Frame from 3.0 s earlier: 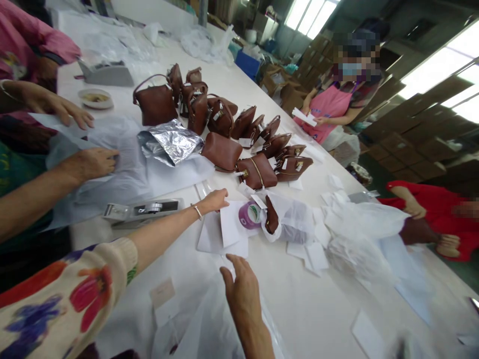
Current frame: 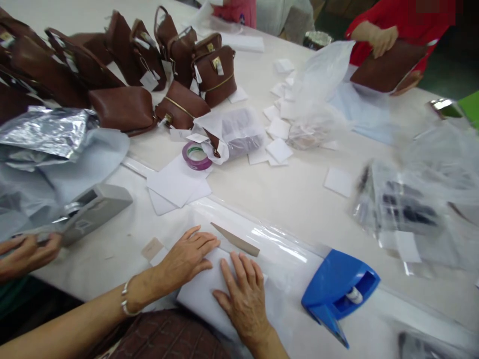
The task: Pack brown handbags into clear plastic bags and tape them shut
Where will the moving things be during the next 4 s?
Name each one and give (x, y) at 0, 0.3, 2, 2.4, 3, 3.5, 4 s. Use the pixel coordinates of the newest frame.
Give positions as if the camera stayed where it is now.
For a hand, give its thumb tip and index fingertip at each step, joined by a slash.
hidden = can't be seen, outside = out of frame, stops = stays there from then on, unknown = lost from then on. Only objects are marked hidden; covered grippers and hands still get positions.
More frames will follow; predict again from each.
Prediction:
white paper sheet: (212, 292) (215, 273) hidden hidden hidden hidden hidden
tissue-wrapped handbag: (225, 279) (225, 254) hidden hidden hidden (240, 203) (240, 203)
clear plastic bag with printed text: hidden hidden (391, 206) (387, 209) (351, 223) (272, 176) (280, 174)
right hand: (217, 288)/(222, 263) (215, 282)/(217, 262) (380, 232)/(387, 237) (379, 236)/(381, 241) (342, 192)/(343, 200) (262, 212)/(274, 191) (260, 206)/(268, 193)

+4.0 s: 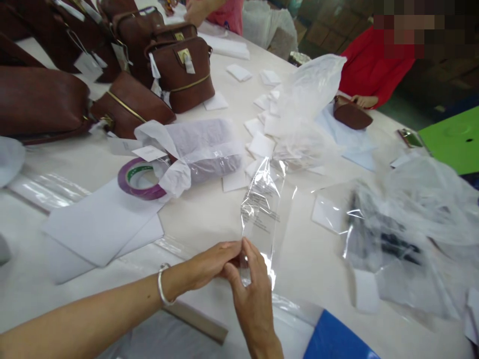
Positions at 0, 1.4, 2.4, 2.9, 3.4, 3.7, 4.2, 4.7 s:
clear plastic bag with printed text: (262, 214) (268, 245) (270, 277) (233, 232) (231, 237) (229, 225) (219, 239) (229, 265)
left hand: (248, 243)/(253, 258) (242, 270)/(238, 252) (228, 275)/(255, 265) (193, 235)/(192, 240) (175, 238)/(177, 239) (175, 241)/(169, 240) (160, 290)/(152, 296) (163, 304)/(164, 308)
right hand: (233, 264)/(245, 241) (243, 267)/(241, 279) (235, 257)/(225, 259) (258, 280)/(249, 284) (264, 286)/(271, 297) (267, 284)/(271, 274) (232, 315)/(239, 313) (236, 341)/(243, 351)

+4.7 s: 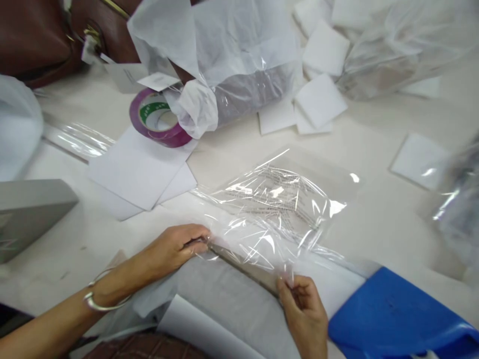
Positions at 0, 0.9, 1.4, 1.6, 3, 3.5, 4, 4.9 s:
white paper sheet: (206, 335) (206, 335) (206, 335) (206, 335) (219, 329) hidden hidden hidden
tissue-wrapped handbag: (228, 304) (228, 304) (228, 304) (228, 304) (225, 306) outside hidden hidden
clear plastic bag with printed text: (273, 217) (265, 234) (260, 244) (261, 239) (245, 251) (231, 331) hidden outside
left hand: (206, 243)/(208, 246) (172, 257)/(181, 258) (176, 290)/(175, 278) (189, 269)/(169, 284) (162, 277)/(169, 285) unknown

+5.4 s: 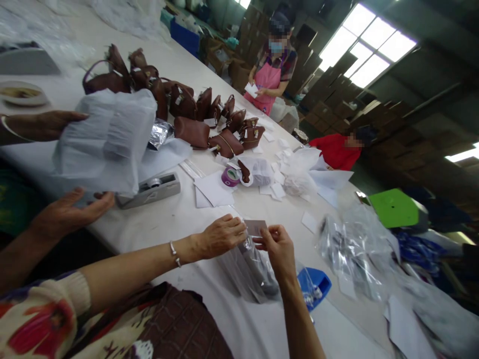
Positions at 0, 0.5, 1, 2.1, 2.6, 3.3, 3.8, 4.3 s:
tissue-wrapped handbag: (251, 271) (248, 280) (245, 288) (245, 281) (245, 281) (249, 276) stops
clear plastic bag with printed text: (251, 261) (251, 232) (248, 277) (248, 276) (248, 276) (252, 272) stops
left hand: (241, 236)/(239, 237) (232, 248)/(228, 252) (240, 276)/(238, 277) (254, 251)/(249, 254) (255, 253)/(252, 254) (252, 261)/(247, 259) (246, 228)/(241, 230) (271, 260)/(265, 262)

